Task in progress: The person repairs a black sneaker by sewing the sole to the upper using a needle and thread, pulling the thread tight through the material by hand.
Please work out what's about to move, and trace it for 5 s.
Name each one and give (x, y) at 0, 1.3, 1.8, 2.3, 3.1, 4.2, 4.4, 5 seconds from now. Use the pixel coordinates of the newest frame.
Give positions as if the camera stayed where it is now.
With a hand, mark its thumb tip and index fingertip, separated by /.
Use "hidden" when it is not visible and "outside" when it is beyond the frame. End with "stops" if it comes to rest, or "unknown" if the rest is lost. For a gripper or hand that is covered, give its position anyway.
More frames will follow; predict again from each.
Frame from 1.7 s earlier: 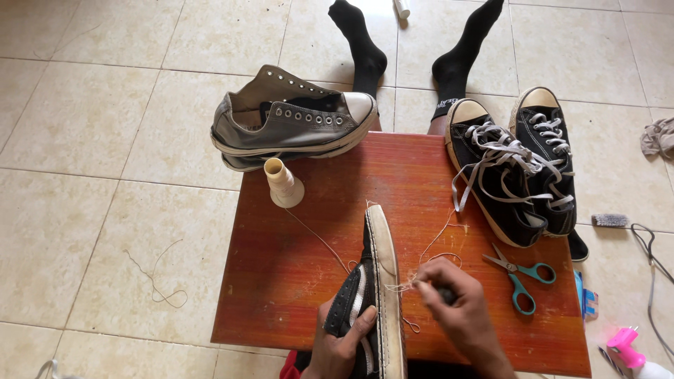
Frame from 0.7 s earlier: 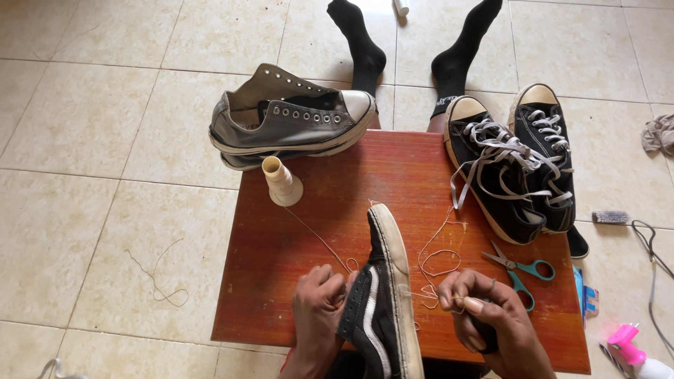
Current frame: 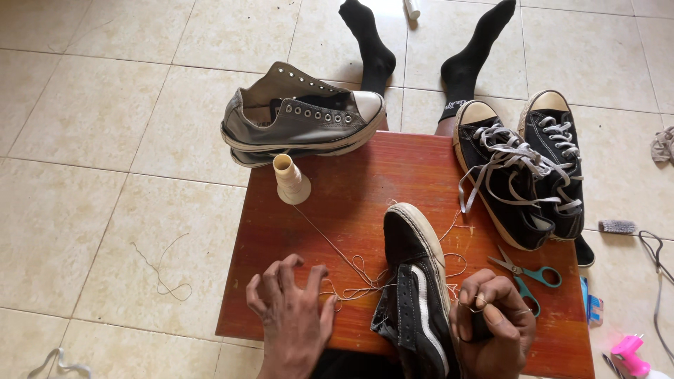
black sneaker with white side stripe: (418, 298) (410, 297) (410, 298) (414, 297) (406, 310) (397, 314) (397, 314) (403, 313)
sewing awl with dark handle: (479, 323) (480, 336) (476, 331) (491, 325) (467, 334) stops
white sewing thread: (453, 290) (453, 296) (453, 296) (459, 292) (467, 274) stops
left hand: (332, 302)/(321, 279) (403, 290)/(385, 302) (403, 292)/(387, 305) (408, 286)/(391, 300) (410, 309)/(410, 304) (398, 328)/(395, 330) (398, 327)/(394, 331) (393, 310)/(390, 309)
right hand: (489, 310)/(480, 309) (488, 319)/(480, 317) (480, 307)/(471, 308) (491, 303)/(483, 305) (428, 329)/(432, 299) (440, 336)/(427, 309) (440, 335)/(428, 309) (445, 328)/(428, 309)

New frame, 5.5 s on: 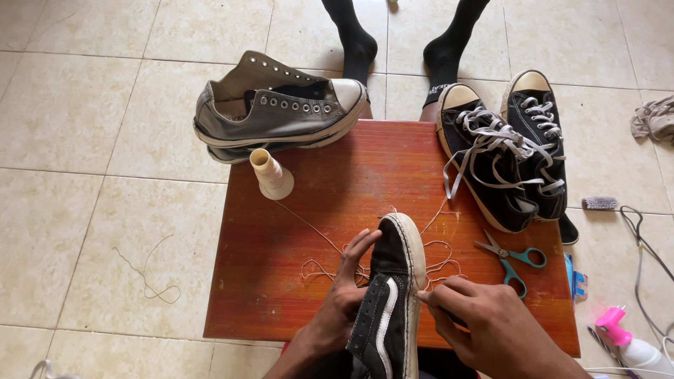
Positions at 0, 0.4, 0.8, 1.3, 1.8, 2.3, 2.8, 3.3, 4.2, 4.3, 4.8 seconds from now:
sewing awl with dark handle: (453, 317) (452, 309) (451, 305) (442, 303) (460, 303) (451, 308) (441, 313) (434, 311) (426, 312) (427, 311) (434, 306)
white sewing thread: (440, 265) (440, 265) (440, 265) (440, 265) (365, 297) (352, 279) (350, 275) (349, 274) (349, 279) (350, 280) (341, 285)
left hand: (390, 306)/(373, 315) (405, 299)/(398, 303) (407, 296)/(401, 296) (411, 300)/(405, 293) (369, 306)/(365, 298) (357, 356)/(352, 351) (386, 301)/(391, 295) (390, 307)/(390, 295) (383, 307)/(383, 298) (371, 309)/(380, 301) (329, 294)/(325, 279)
right hand: (434, 308)/(429, 310) (435, 305)/(440, 305) (431, 305)/(447, 308) (424, 303)/(432, 302) (433, 299)/(434, 300) (420, 306)/(424, 307) (418, 312)/(420, 306) (414, 311)/(420, 309) (414, 304)/(420, 306) (429, 301)/(426, 304) (418, 306)/(426, 302)

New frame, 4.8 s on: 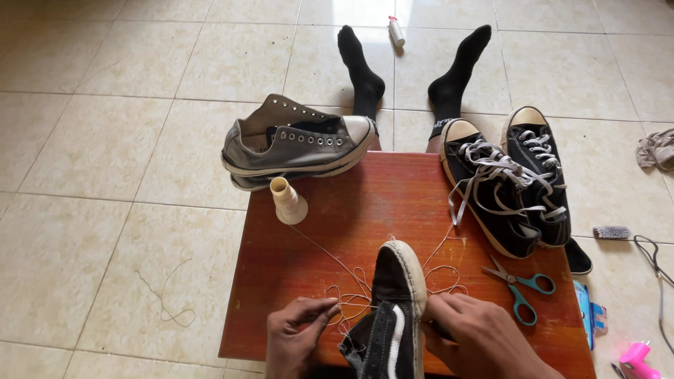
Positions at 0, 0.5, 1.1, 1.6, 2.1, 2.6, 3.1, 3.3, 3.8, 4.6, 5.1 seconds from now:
black sneaker with white side stripe: (392, 318) (396, 320) (388, 323) (390, 320) (392, 318) (389, 318) (385, 313) (383, 314) stops
sewing awl with dark handle: (440, 328) (451, 328) (434, 334) (434, 332) (432, 334) hidden hidden hidden (455, 324) (446, 310) (445, 304)
white sewing thread: (351, 299) (354, 297) (351, 296) (355, 293) (357, 292) (356, 293) (429, 282) (418, 308) (417, 311) (408, 308) (408, 306)
left hand: (339, 315)/(336, 300) outside (391, 336)/(394, 338) (394, 335)/(395, 322) (402, 335)/(399, 324) (387, 331)/(389, 328) (388, 324)/(389, 326) (384, 326)/(386, 314) (380, 315)/(377, 315) (377, 313)/(370, 326) (381, 315)/(376, 327)
right hand: (426, 328)/(432, 324) (434, 328)/(439, 324) (419, 332)/(423, 331) (418, 330)/(430, 330) (414, 331)/(430, 331) (429, 332)/(425, 327) (406, 313)/(433, 319) (396, 308)/(447, 313) (416, 328)/(429, 317) (422, 304)/(420, 315) (419, 296)/(413, 307)

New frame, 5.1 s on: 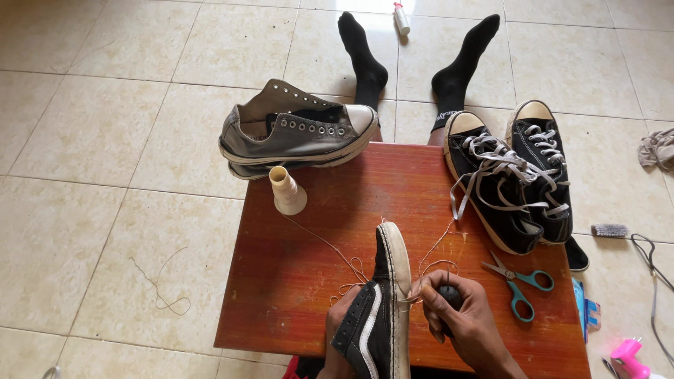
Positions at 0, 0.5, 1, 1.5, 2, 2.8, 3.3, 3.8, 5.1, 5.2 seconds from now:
sewing awl with dark handle: (449, 298) (450, 299) (451, 300) (452, 302) (449, 311) (446, 322) (446, 309) (442, 303) (466, 302) (463, 309)
left hand: (381, 307)/(376, 319) (382, 307)/(379, 320) (376, 308)/(378, 304) (378, 308)/(378, 315) (380, 308)/(375, 316) (378, 308)/(375, 315) (376, 308)/(373, 308) (370, 321)/(370, 316) (379, 312)/(380, 309) (374, 311)/(372, 314)
right hand: (422, 289)/(415, 300) (422, 291)/(416, 302) (419, 291)/(411, 302) (422, 294)/(416, 301) (423, 299)/(412, 298) (413, 318)/(427, 331) (421, 303)/(413, 307) (430, 285)/(426, 295) (434, 304)/(432, 294) (431, 304)/(430, 294)

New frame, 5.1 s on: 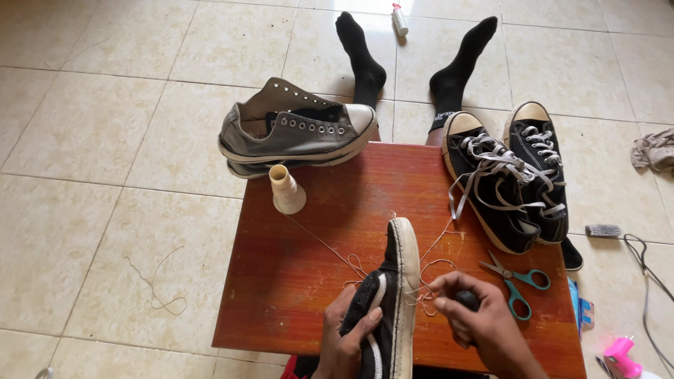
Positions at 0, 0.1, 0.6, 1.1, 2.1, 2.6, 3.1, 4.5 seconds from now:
black sneaker with white side stripe: (390, 305) (383, 303) (385, 304) (383, 304) (375, 302) (377, 302) (376, 303) (383, 305)
sewing awl with dark handle: (465, 301) (462, 308) (433, 318) (523, 323) (494, 284) (437, 306) (499, 298) (467, 327)
white sewing thread: (420, 294) (420, 297) (416, 293) (435, 300) (419, 282) (408, 285) (410, 304) (420, 300)
left hand: (380, 311)/(380, 308) (375, 310)/(372, 313) (377, 310)/(378, 309) (375, 311)/(368, 316) (364, 303)/(352, 319) (366, 304)/(361, 316) (365, 305)/(361, 315) (342, 309)/(354, 325)
right hand: (433, 303)/(432, 293) (430, 303)/(430, 293) (415, 309)/(413, 289) (508, 300)/(500, 317) (465, 266)/(471, 251) (410, 298)/(407, 295) (466, 283)/(465, 291) (447, 299)/(448, 312)

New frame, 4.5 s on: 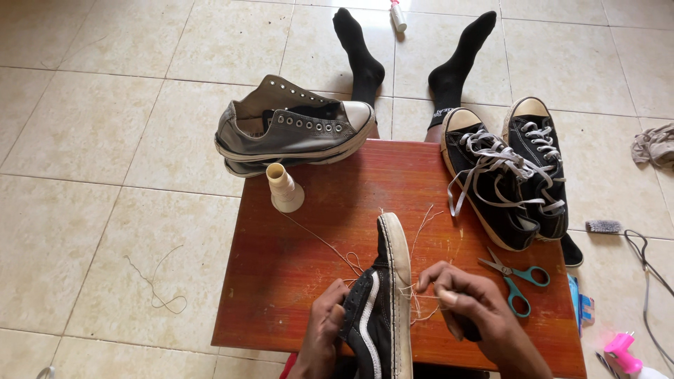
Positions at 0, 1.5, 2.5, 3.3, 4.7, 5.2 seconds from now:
black sneaker with white side stripe: (381, 301) (423, 290) (429, 288) (400, 309) stops
sewing awl with dark handle: (465, 323) (475, 301) (495, 292) (450, 355) (495, 275) (482, 328)
white sewing thread: (418, 297) (364, 293) (343, 291) (363, 277) stops
left hand: (340, 306)/(352, 321) (364, 339)/(337, 342) (404, 279)/(411, 280) (396, 307)/(363, 324) (391, 301)/(374, 318) (394, 308)/(394, 314)
right hand: (446, 296)/(446, 308) (495, 271)/(481, 284) (472, 279)/(467, 291) (469, 340)/(453, 345) (481, 259)/(477, 249) (454, 317)/(441, 280)

